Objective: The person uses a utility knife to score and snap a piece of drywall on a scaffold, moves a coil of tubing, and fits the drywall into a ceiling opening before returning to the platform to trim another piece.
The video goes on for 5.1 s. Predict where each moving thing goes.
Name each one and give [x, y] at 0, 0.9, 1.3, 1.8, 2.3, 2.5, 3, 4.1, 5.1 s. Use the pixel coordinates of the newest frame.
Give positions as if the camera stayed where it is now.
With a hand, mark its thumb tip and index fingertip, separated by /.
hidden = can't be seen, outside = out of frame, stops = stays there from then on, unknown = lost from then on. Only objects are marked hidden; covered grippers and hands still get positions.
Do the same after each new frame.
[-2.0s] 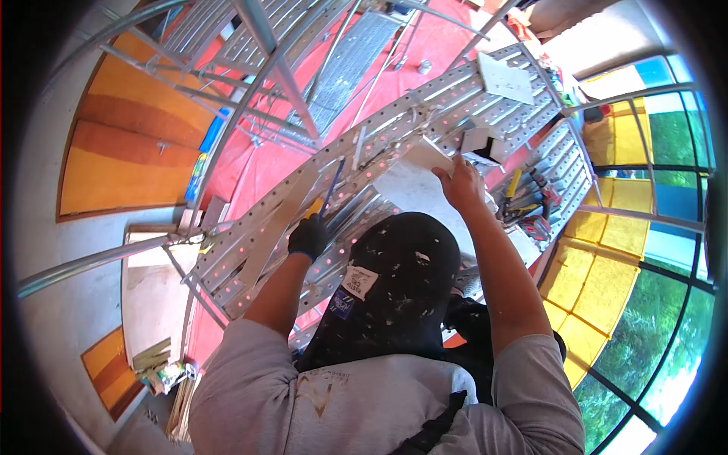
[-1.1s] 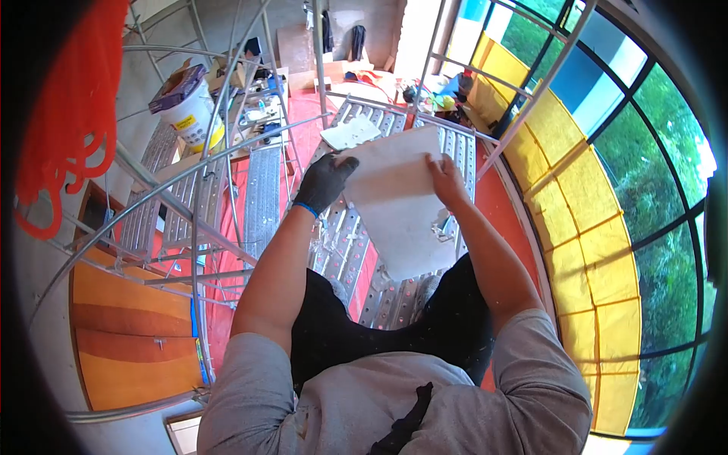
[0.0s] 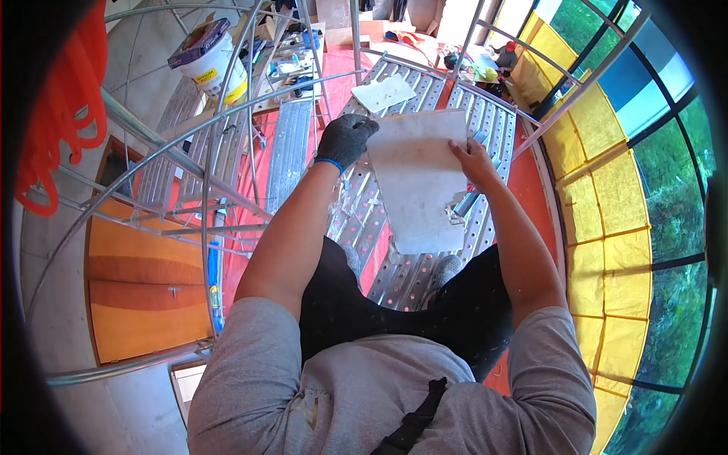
notched white drywall piece: [419, 180] [411, 174] [362, 194] [365, 195] [368, 196] [368, 194] [364, 198] [375, 204] [356, 183]
left hand: [374, 129]/[366, 126] [361, 109]/[368, 130] [343, 144]/[340, 137] [335, 145]/[335, 136] [337, 149]/[335, 137] [343, 149]/[340, 139] [317, 157]/[313, 138] [326, 162]/[326, 142] [331, 144]/[336, 135]
right hand: [451, 143]/[452, 143] [418, 171]/[427, 158] [390, 215]/[395, 189] [418, 170]/[425, 161] [416, 172]/[424, 159] [414, 175]/[421, 163] [416, 171]/[421, 161] [403, 196]/[406, 188] [467, 71]/[479, 67]

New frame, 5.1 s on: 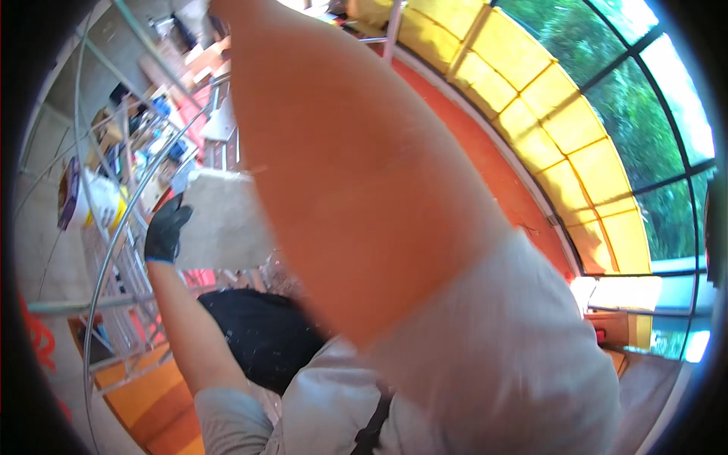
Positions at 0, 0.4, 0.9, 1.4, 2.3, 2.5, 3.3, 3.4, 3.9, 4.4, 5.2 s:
notched white drywall piece: [227, 220] [210, 231] [241, 231] [271, 187] [271, 171] [267, 173] [293, 145] [301, 133] [271, 135] [271, 143] [227, 190]
left hand: [185, 207]/[187, 195] [187, 213]/[189, 201] [212, 201]/[218, 186] [234, 157]/[237, 154] [195, 160]/[196, 154] [192, 159]/[198, 159] [189, 183]/[180, 183] [190, 178]/[177, 189] [222, 181]/[204, 184] [247, 184]/[238, 182] [214, 215]/[199, 214]
right hand: [236, 58]/[248, 44] [233, 23]/[241, 11] [229, 202]/[252, 183] [255, 183]/[266, 159] [279, 129]/[281, 126] [277, 129]/[278, 125] [294, 94]/[303, 94] [315, 76]/[319, 80] [339, 56]/[332, 55] [327, 71]/[324, 67] [295, 106]/[313, 115]

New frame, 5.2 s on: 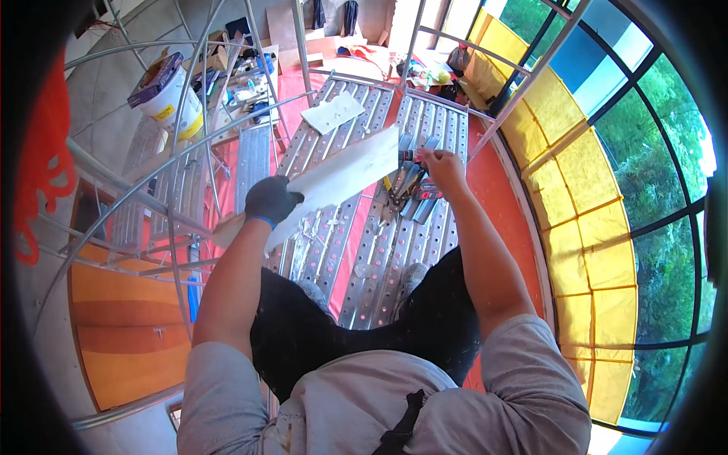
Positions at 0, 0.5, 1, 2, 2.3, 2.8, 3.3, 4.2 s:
notched white drywall piece: [324, 184] [345, 165] [327, 165] [135, 417] outside outside hidden hidden
left hand: [301, 198]/[286, 188] [320, 182]/[303, 180] [308, 183]/[294, 182] outside outside outside unknown
right hand: [420, 152]/[427, 166] [403, 169]/[411, 171] [396, 189]/[406, 192] unknown

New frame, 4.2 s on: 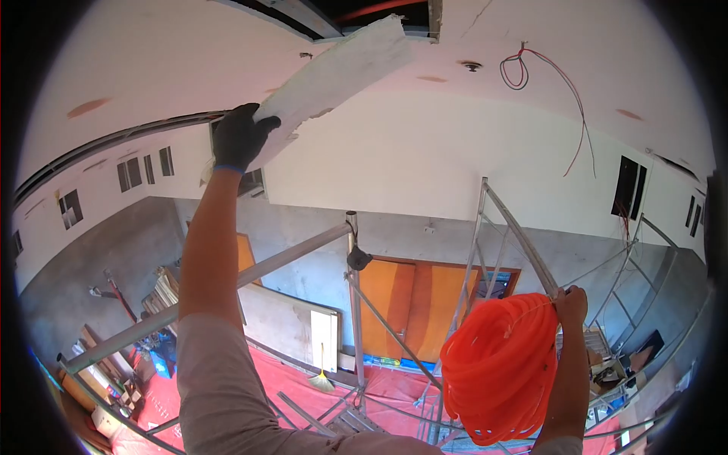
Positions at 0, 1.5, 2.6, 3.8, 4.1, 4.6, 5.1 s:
notched white drywall piece: [318, 89] outside outside outside outside outside outside
left hand: [277, 122]/[261, 112] [227, 29]/[213, 13] [238, 17]/[216, 4] [237, 14]/[211, 4] stops

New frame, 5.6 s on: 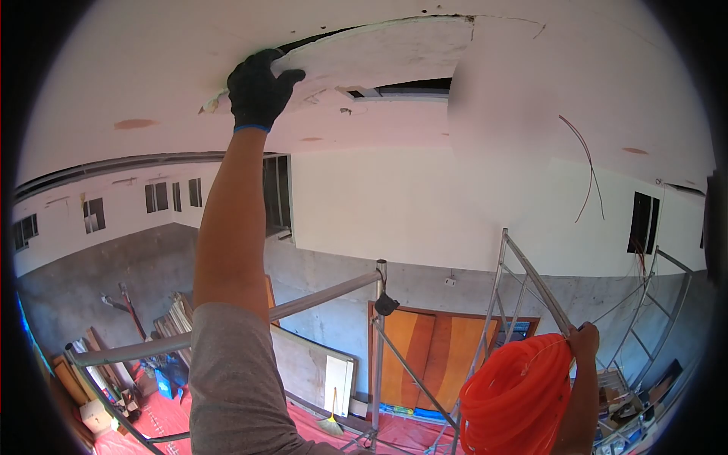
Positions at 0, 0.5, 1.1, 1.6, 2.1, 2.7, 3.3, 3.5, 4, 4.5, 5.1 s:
notched white drywall piece: [359, 58] [358, 58] [357, 57] [356, 57] [359, 56] [359, 55] [359, 55] [359, 55] [357, 56] [356, 60] [376, 170]
left hand: [300, 71]/[277, 53] [300, 71]/[276, 53] [301, 72]/[277, 54] [299, 71]/[277, 54] [300, 71]/[276, 53] [299, 71]/[277, 53] [299, 71]/[275, 54] [299, 71]/[276, 54] [299, 70]/[276, 54] [300, 74]/[276, 56] [349, 170]/[325, 148]
right hand: [572, 329]/[580, 335] [572, 329]/[580, 334] [572, 328]/[580, 333] [572, 328]/[581, 333] [573, 328]/[581, 333] [573, 327]/[581, 334] [573, 327]/[581, 334] [573, 327]/[580, 333] [573, 327]/[582, 332] [570, 322]/[586, 318] [392, 175]/[409, 132]

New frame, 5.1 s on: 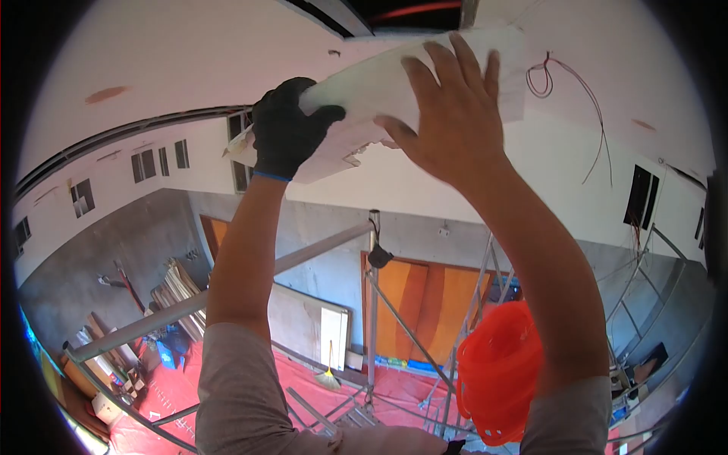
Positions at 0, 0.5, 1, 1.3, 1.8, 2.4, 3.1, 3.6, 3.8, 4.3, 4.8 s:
notched white drywall piece: [370, 108] [451, 229] [614, 304] [677, 370] hidden hidden outside outside outside outside outside
left hand: [338, 111]/[310, 86] [434, 216]/[424, 183] [573, 292]/[576, 253] [589, 326]/[587, 293] [582, 326]/[584, 314] [569, 300]/[579, 311] [575, 301]/[585, 308] [542, 328]/[544, 315] [450, 370]/[448, 365] outside outside
right hand: [389, 113]/[412, 63] [456, 201]/[482, 195] [636, 272]/[661, 278] unknown

